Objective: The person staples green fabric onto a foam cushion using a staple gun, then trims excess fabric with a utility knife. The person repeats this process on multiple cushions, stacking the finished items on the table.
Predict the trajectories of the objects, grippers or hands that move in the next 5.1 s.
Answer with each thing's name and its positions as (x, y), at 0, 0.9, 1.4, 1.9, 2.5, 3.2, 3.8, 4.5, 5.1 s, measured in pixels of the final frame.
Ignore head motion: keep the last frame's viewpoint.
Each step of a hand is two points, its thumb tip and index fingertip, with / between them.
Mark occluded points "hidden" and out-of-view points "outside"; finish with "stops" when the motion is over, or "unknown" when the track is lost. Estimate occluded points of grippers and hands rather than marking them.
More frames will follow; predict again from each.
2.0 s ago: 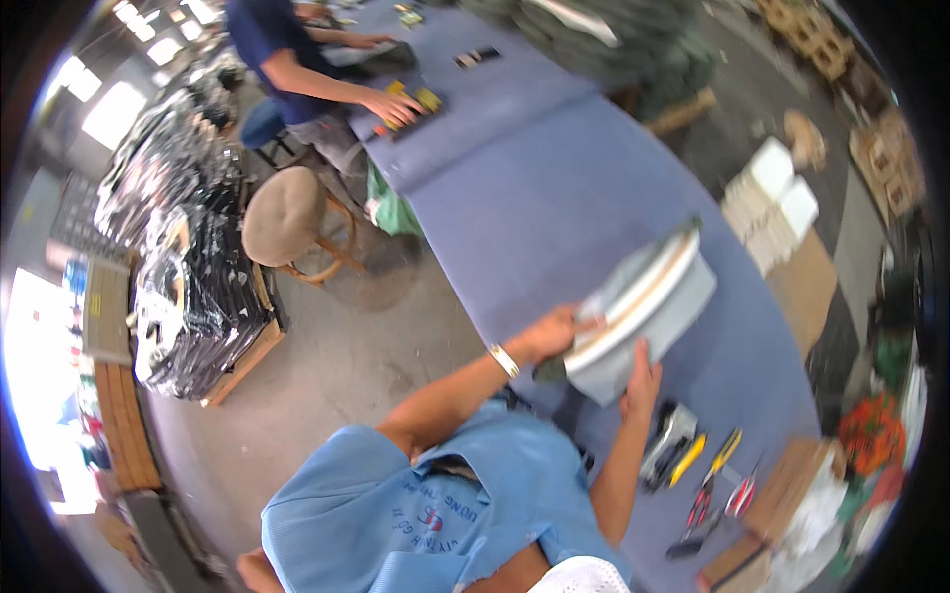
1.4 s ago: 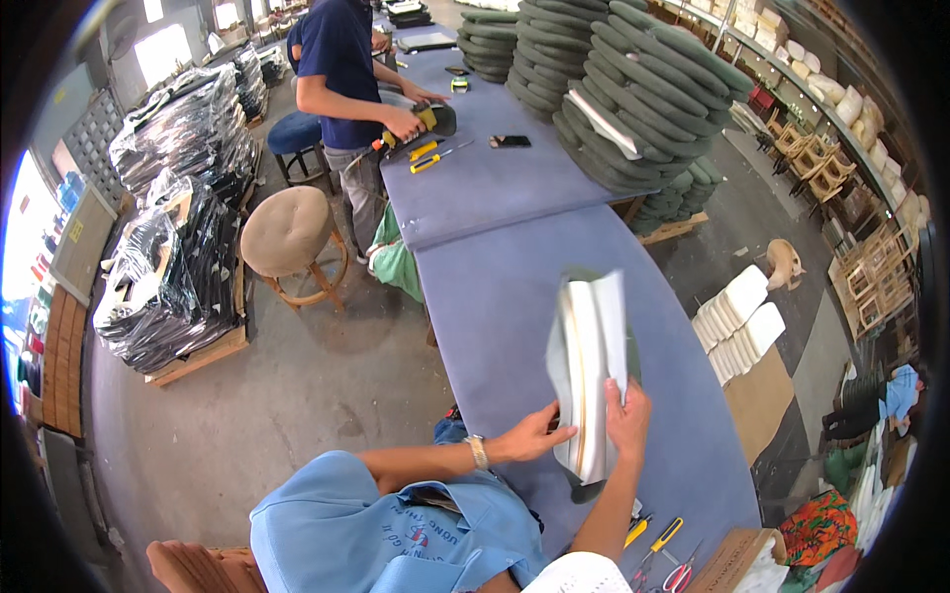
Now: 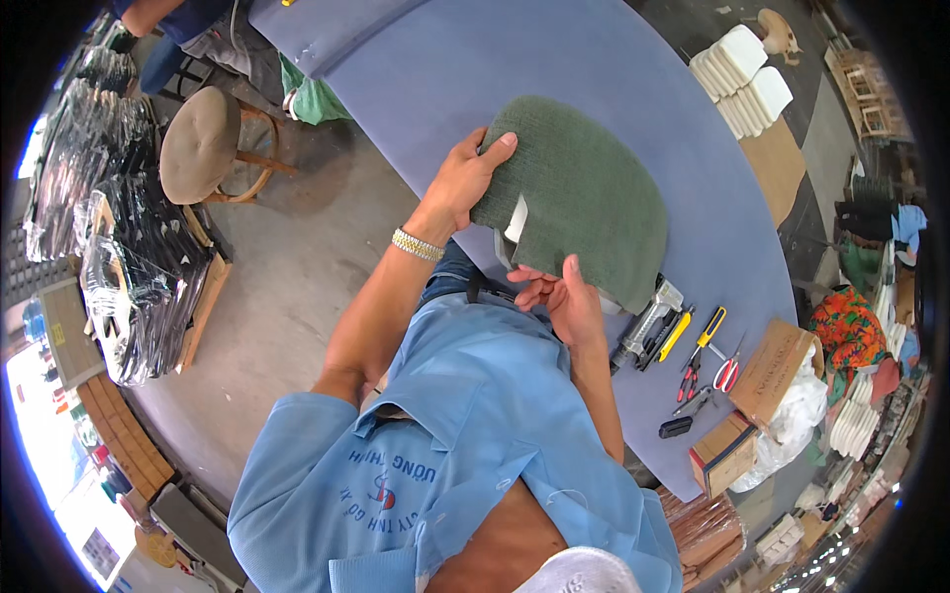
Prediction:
green fabric-covered foam cushion: (576, 200) (576, 218) (586, 213) (590, 195) (608, 162) (594, 172) (597, 180) (609, 195) (602, 212)
silver pneumatic staple gun: (650, 322) (650, 322) (650, 322) (650, 322) (650, 322) (650, 322) (650, 322) (650, 322) (660, 300)
left hand: (515, 132)/(514, 138) (478, 188)/(499, 192) (482, 194)/(503, 195) (507, 219)/(503, 184) (504, 194)/(508, 170) (494, 207)/(485, 183) (506, 215)/(502, 182) (506, 224)/(502, 187) (518, 249)/(510, 206)
right hand: (573, 256)/(523, 270) (530, 238)/(527, 274) (536, 212)/(534, 246) (538, 202)/(536, 232) (530, 179)/(532, 209) (522, 195)/(521, 225) (522, 214)/(517, 231) (513, 231)/(508, 234) (641, 312)/(675, 305)

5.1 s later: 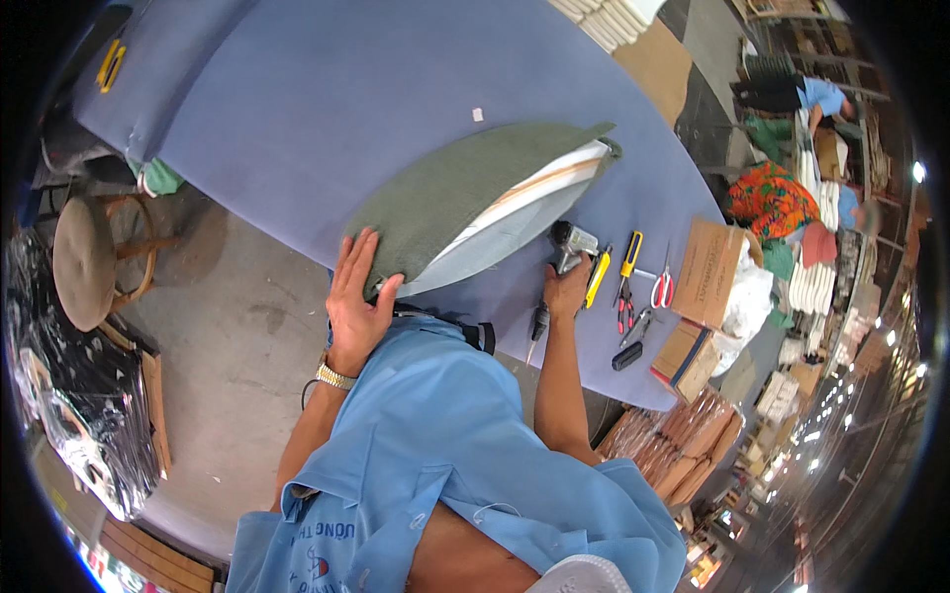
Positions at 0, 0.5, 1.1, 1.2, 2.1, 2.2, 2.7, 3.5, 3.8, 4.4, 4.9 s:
green fabric-covered foam cushion: (475, 205) (463, 207) (459, 206) (462, 205) (472, 199) (473, 195) (481, 202) (485, 217) (441, 289) (465, 279) (477, 273)
silver pneumatic staple gun: (568, 255) (543, 301) (444, 305) (443, 306) (426, 302) (429, 298) (547, 288) (558, 282) stops
left hand: (398, 275)/(375, 235) (407, 270)/(372, 227) (395, 274)/(376, 226) (396, 276)/(376, 226) (388, 278)/(372, 221) (387, 276)/(367, 219) (400, 282)/(364, 231) (384, 302)/(374, 247) (303, 378)/(297, 320) (498, 259)/(503, 234) (533, 283)/(535, 252)
right hand: (553, 270)/(587, 253) (524, 319)/(539, 303) (438, 334)/(446, 304) (438, 337)/(444, 305) (422, 323)/(422, 291) (420, 322)/(424, 289) (531, 306)/(550, 287) (601, 197)/(587, 201) (550, 283)/(538, 288) (545, 283)/(550, 277) (537, 279)/(538, 294)

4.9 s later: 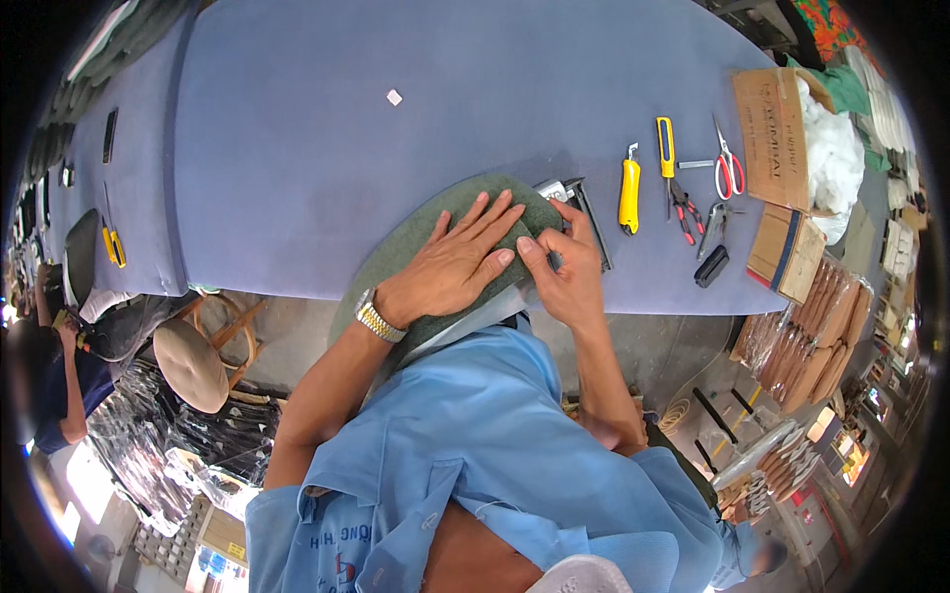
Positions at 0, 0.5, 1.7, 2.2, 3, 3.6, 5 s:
green fabric-covered foam cushion: (450, 267) (442, 256) (457, 242) (453, 246) (442, 246) stops
silver pneumatic staple gun: (576, 212) (576, 212) (576, 212) (574, 225) (574, 287) (561, 282) (543, 286)
left hand: (511, 254)/(515, 208) (497, 285)/(501, 209) (508, 239)/(508, 179) (508, 235)/(512, 176) (506, 235)/(514, 179) (494, 242)/(515, 178) (487, 246)/(486, 182)
right hand: (522, 242)/(537, 254) (526, 245)/(531, 262) (511, 233)/(504, 240) (534, 241)/(552, 223) (548, 300)/(575, 252) (536, 298)/(555, 243) (517, 296)/(541, 249)

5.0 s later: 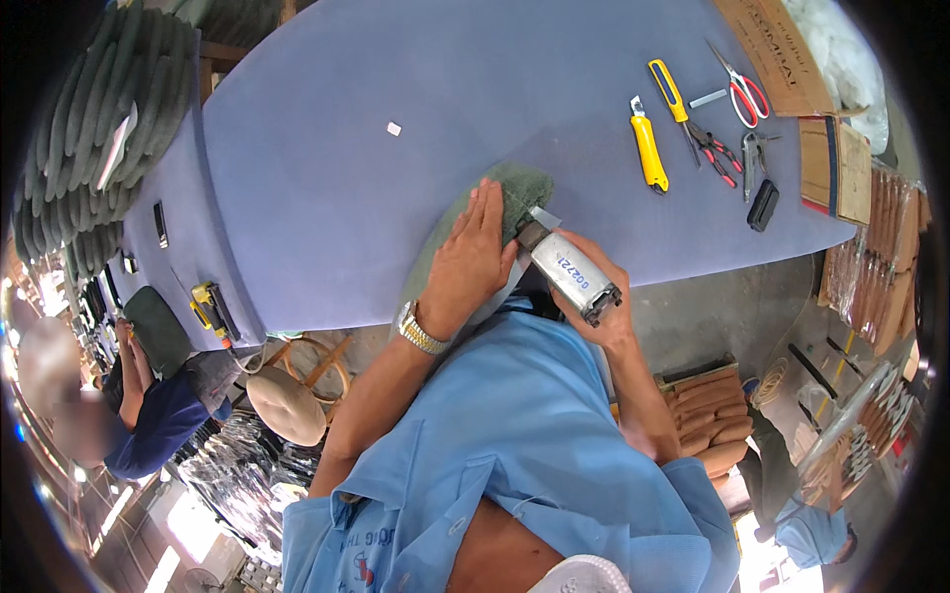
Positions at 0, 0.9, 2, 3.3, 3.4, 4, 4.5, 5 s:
green fabric-covered foam cushion: (468, 249) (484, 266) (471, 257) (480, 271) (478, 275) (468, 261) stops
silver pneumatic staple gun: (568, 270) (575, 261) (569, 273) (564, 279) (567, 274) (562, 284) (557, 287) (554, 299)
left hand: (512, 243)/(492, 184) (485, 207)/(486, 179) (510, 254)/(490, 189) (469, 225)/(468, 194) (475, 228)/(477, 194) (503, 265)/(476, 208) (502, 268)/(478, 207) (496, 278)/(480, 212)
right hand: (548, 285)/(558, 233) (565, 273)/(562, 224) (552, 288)/(553, 235) (555, 289)/(551, 242) (555, 286)/(552, 240) (549, 291)/(549, 243) (544, 300)/(542, 247) (543, 314)/(537, 261)

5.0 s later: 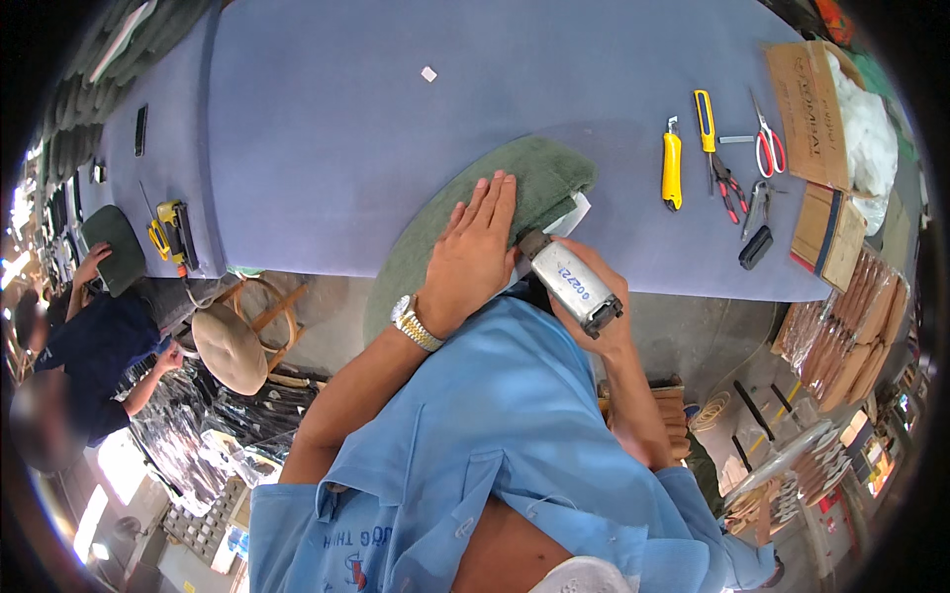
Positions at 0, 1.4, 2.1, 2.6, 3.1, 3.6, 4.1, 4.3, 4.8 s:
green fabric-covered foam cushion: (475, 230) (488, 235) (502, 236) (496, 220) (489, 219) (492, 226) (490, 223) (488, 221) (472, 245)
silver pneumatic staple gun: (572, 282) (594, 224) (596, 244) (576, 260) (580, 262) (578, 267) (570, 280) (571, 273) (618, 246)
left hand: (503, 249)/(507, 177) (540, 221)/(545, 148) (525, 216)/(517, 159) (514, 233)/(495, 163) (511, 233)/(498, 166) (508, 238)/(503, 169) (506, 245)/(492, 174) (509, 242)/(498, 175) (540, 218)/(512, 166)
right hand: (548, 295)/(556, 240) (568, 239)/(577, 211) (573, 252)/(584, 207) (556, 275)/(565, 221) (560, 277)/(565, 222) (559, 284)/(563, 230) (552, 298)/(555, 240) (552, 293)/(551, 239) (605, 258)/(617, 221)

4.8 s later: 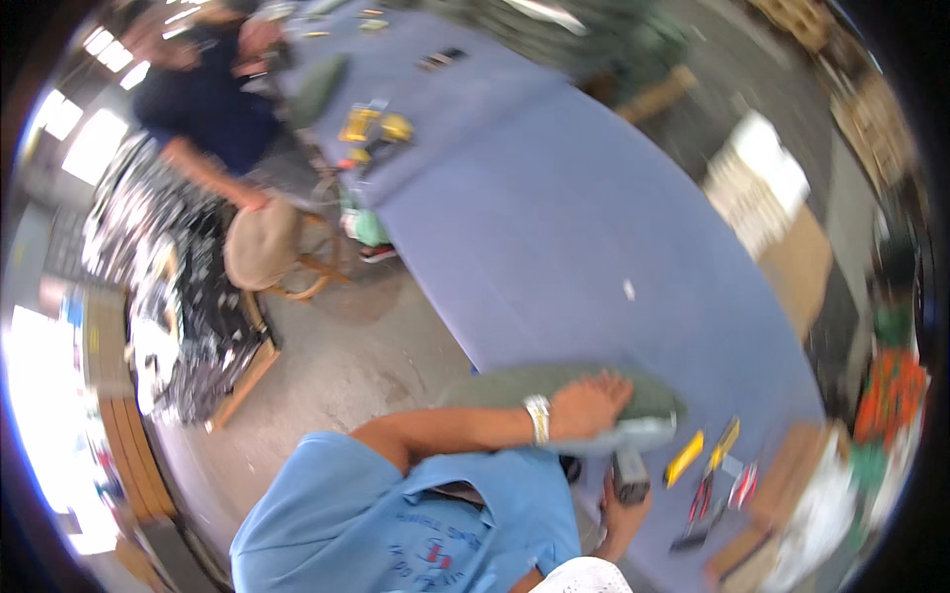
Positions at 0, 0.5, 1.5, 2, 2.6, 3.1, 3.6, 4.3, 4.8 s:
green fabric-covered foam cushion: (557, 403) (604, 387) (603, 392) (595, 381) (604, 379) (599, 390) (598, 387) (616, 384) (598, 382)
silver pneumatic staple gun: (628, 474) (618, 453) (618, 453) (618, 453) (618, 453) (618, 453) (633, 454) (672, 437) (660, 428)
left hand: (609, 424)/(624, 385) (620, 378)/(623, 351) (650, 357)/(657, 348) (633, 358)/(635, 342) (622, 407)/(632, 360) (628, 402)/(635, 358) (628, 400)/(633, 355) (603, 401)/(625, 353) (605, 404)/(627, 356)
right hand: (609, 477)/(633, 462) (658, 420)/(669, 406) (637, 373)/(633, 390) (638, 382)/(617, 378) (637, 394)/(625, 406) (610, 437)/(623, 435) (619, 451)/(643, 443) (621, 444)/(636, 436) (621, 440)/(634, 433)

